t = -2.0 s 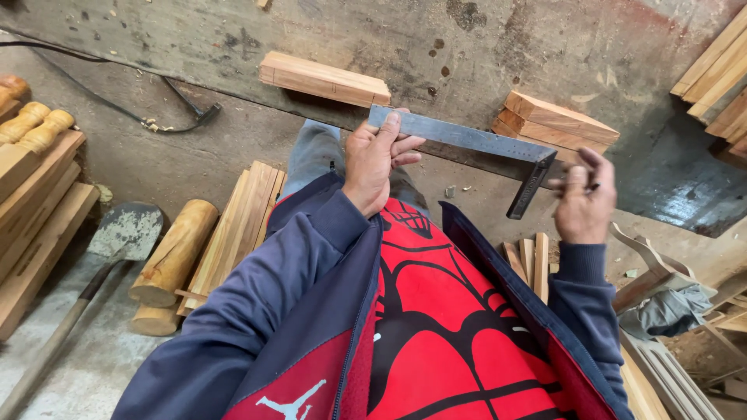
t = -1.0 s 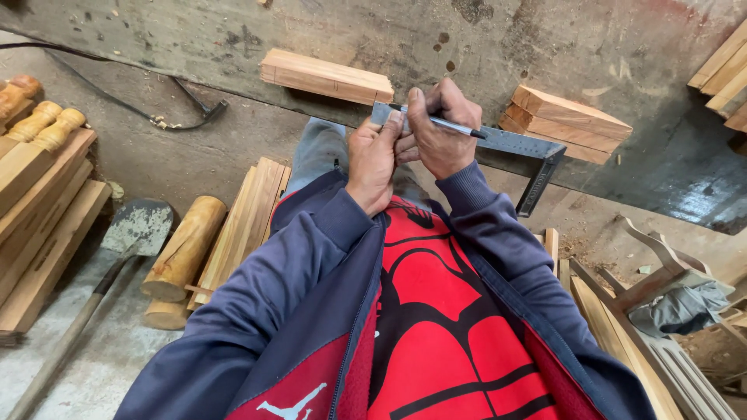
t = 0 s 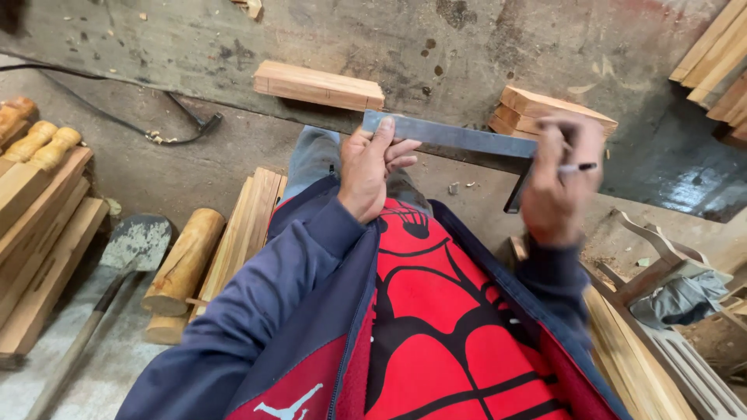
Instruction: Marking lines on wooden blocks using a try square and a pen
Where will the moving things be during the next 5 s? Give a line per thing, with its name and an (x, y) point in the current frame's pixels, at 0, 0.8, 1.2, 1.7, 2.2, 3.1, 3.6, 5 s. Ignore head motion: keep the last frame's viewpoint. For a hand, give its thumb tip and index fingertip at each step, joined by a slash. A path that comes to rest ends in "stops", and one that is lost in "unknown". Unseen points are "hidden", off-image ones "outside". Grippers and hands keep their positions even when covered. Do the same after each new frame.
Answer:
metal try square with black handle: (479, 141) (371, 59) (374, 57) (375, 52) (376, 51) (670, 180) (625, 142) (617, 136)
ballpoint pen: (572, 168) (396, 144) (398, 141) (405, 141) (394, 152) (659, 254) (640, 191) (588, 203)
short wooden block: (319, 86) (319, 86) (319, 86) (319, 86) (319, 86) (382, 123) (482, 206) (534, 184)
left hand: (390, 121)/(391, 130) (356, 143)/(372, 88) (341, 115)/(358, 100) (343, 114)/(362, 98) (341, 120)/(362, 102) (391, 145)/(370, 137) (499, 241)/(491, 222) (559, 216)/(576, 207)
right hand: (557, 128)/(540, 124) (361, 127)/(366, 123) (360, 121)/(364, 118) (382, 117)/(370, 119) (381, 141)/(384, 130) (643, 230)/(638, 235) (630, 184)/(643, 171) (560, 198)/(574, 185)

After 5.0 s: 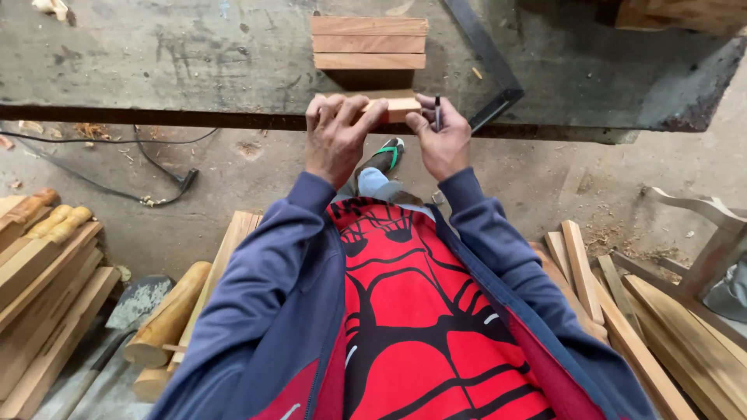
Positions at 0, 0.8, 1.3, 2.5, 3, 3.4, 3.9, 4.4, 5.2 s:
metal try square with black handle: (489, 58) (489, 58) (489, 58) (489, 58) (478, 56) (390, 64) (242, 78) (303, 28) (308, 37)
ballpoint pen: (438, 113) (443, 86) (433, 87) (435, 93) (515, 80) (442, 152) (485, 86) (441, 88) (378, 127)
short wooden block: (371, 107) (372, 67) stops
left hand: (375, 119)/(385, 102) (334, 79)/(314, 62) (331, 79)/(314, 64) (333, 81)/(311, 64) (303, 82)/(291, 72) (438, 129)/(427, 115) (254, 105)/(254, 102) (295, 62)/(299, 51) (297, 56)/(299, 44)
right hand: (403, 115)/(414, 97) (413, 75)/(425, 65) (413, 83)/(428, 62) (413, 82)/(426, 64) (490, 87)/(521, 87) (434, 132)/(436, 136) (471, 66)/(459, 64) (422, 64)/(435, 37) (365, 101)/(370, 104)

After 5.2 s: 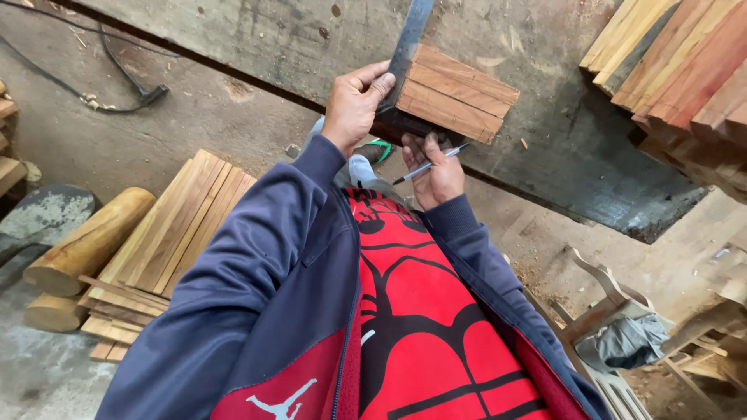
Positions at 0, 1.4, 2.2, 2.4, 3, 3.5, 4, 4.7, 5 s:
metal try square with black handle: (404, 56) (407, 57) (407, 54) (408, 53) (400, 61) (399, 64) (370, 124) (489, 128) (480, 106)
ballpoint pen: (430, 165) (510, 167) (521, 134) (481, 117) (461, 123) (461, 126) (602, 248) (479, 217) (475, 180)
left hand: (393, 77)/(398, 64) (403, 117)/(404, 114) (403, 116)/(404, 113) (404, 116)/(402, 114) (402, 116)/(400, 111) (401, 115)/(401, 111) (404, 202)/(385, 201) (481, 201)/(526, 119) (460, 185)/(519, 102)
right hand: (428, 136)/(431, 140) (502, 140)/(507, 127) (526, 103)/(553, 66) (482, 99)/(502, 47) (474, 113)/(470, 60) (460, 114)/(473, 59) (590, 203)/(594, 182) (474, 192)/(470, 188) (468, 152)/(464, 150)

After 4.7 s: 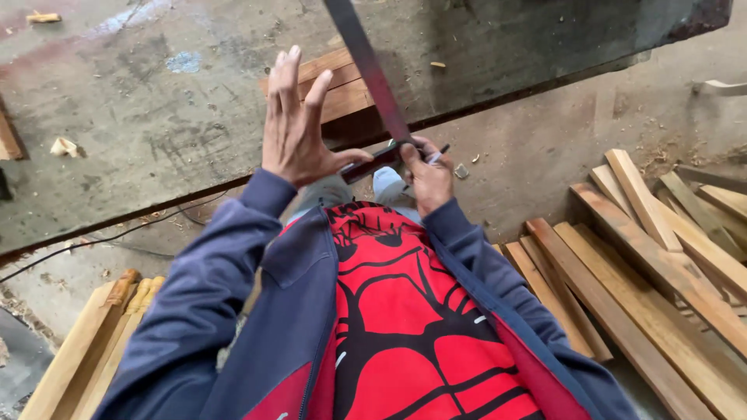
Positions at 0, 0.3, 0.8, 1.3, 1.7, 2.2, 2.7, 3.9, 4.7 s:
metal try square with black handle: (376, 84) (353, 74) (351, 66) (354, 72) (354, 71) (348, 65) (347, 68) (367, 80) (341, 74)
ballpoint pen: (432, 161) (400, 134) (396, 128) (398, 129) (398, 129) (410, 68) (378, 81) (409, 136) (385, 124)
left hand: (378, 159)/(329, 73) (357, 157)/(339, 57) (346, 123)/(355, 79) (351, 122)/(358, 83) (351, 119)/(359, 81) (346, 127)/(354, 85) (346, 126)/(354, 84) (352, 154)/(333, 68) (345, 124)/(339, 75)
right hand: (405, 146)/(406, 143) (370, 119)/(372, 119) (364, 116)/(368, 121) (367, 114)/(367, 118) (367, 115)/(366, 119) (397, 48)/(398, 44) (365, 75)/(361, 65) (378, 127)/(378, 135) (354, 115)/(352, 122)

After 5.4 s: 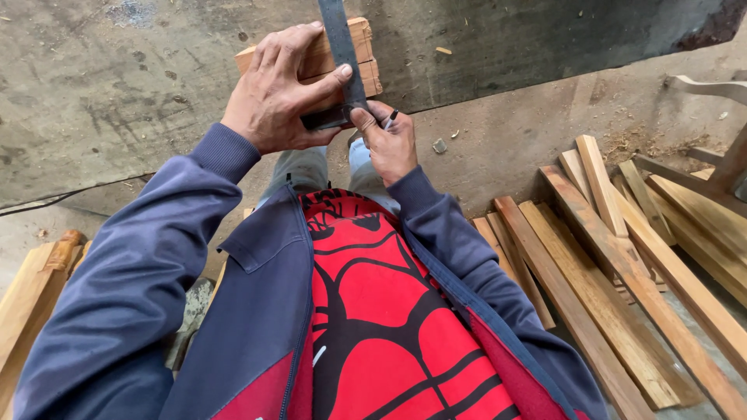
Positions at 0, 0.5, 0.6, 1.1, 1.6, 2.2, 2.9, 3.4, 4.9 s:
metal try square with black handle: (345, 61) (345, 60) (345, 60) (345, 60) (345, 59) (346, 59) (336, 57) (334, 64) (293, 95)
ballpoint pen: (386, 121) (387, 121) (387, 121) (387, 122) (387, 122) (391, 122) (368, 68) (380, 124) (384, 209)
left hand: (347, 123)/(346, 71) (350, 123)/(347, 70) (348, 124)/(347, 70) (348, 123)/(348, 71) (346, 122)/(347, 70) (344, 122)/(348, 72) (336, 131)/(338, 75) (334, 132)/(338, 75) (326, 172)/(317, 165)
right hand: (354, 109)/(354, 122) (354, 109)/(353, 122) (354, 109)/(354, 123) (354, 109)/(356, 124) (352, 112)/(355, 125) (360, 109)/(355, 121) (355, 66)/(353, 48) (365, 120)/(361, 109) (337, 209)/(337, 190)

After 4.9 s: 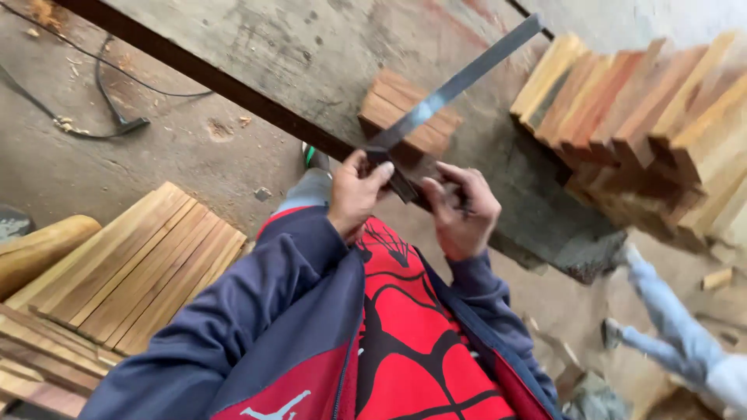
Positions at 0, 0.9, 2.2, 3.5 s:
metal try square with black handle: (426, 108) (406, 90) (400, 85) (398, 84)
ballpoint pen: (458, 198) (439, 176) (439, 155) (442, 153)
left hand: (395, 167)/(391, 159) (393, 150)/(392, 152) (394, 132)/(392, 133) (390, 134)/(390, 134)
right hand: (423, 180)/(438, 166) (406, 177)/(424, 156) (408, 155)/(429, 144) (406, 157)/(425, 142)

